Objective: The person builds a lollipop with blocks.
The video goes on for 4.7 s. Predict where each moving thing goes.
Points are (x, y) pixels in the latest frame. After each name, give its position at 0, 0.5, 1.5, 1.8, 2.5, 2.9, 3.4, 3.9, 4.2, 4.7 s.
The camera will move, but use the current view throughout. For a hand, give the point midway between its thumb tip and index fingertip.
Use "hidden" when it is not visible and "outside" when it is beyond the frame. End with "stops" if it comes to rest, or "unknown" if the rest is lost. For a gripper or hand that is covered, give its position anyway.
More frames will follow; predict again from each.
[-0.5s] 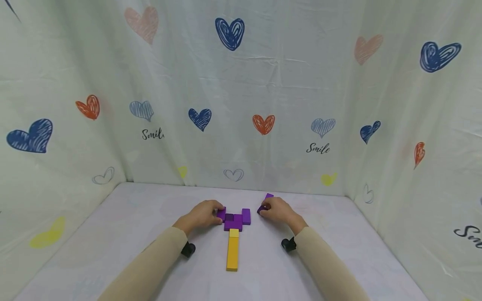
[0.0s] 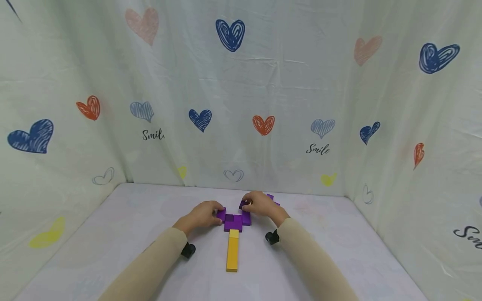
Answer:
small dark purple block: (243, 204) (231, 207) (229, 211) stops
small purple block: (276, 204) (276, 204) (276, 204) (276, 204) hidden hidden (275, 206) (275, 206) (272, 209) (258, 209)
right hand: (239, 206) (227, 209) (226, 211) (227, 211) (249, 210) (261, 209) (273, 210) (274, 209) (271, 212) (256, 210)

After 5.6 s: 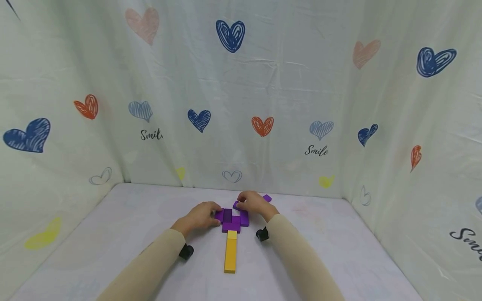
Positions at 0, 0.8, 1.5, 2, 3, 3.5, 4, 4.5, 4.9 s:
purple rectangular block: (266, 199) (266, 199) (266, 199) (266, 199) (266, 199) (264, 200) (264, 201) (261, 203) (256, 203)
right hand: (234, 206) (233, 208) (232, 212) (236, 214) (243, 213) (260, 203) (261, 205) (261, 204) (256, 204)

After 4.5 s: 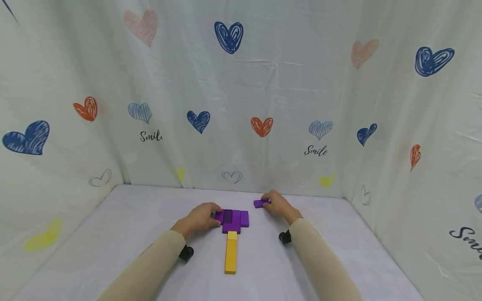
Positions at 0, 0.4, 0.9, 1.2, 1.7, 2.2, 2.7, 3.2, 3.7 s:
purple rectangular block: (261, 203) (256, 204) (246, 204) (239, 204) (232, 205) stops
right hand: (261, 205) (256, 205) (245, 205) (238, 205) (230, 206) stops

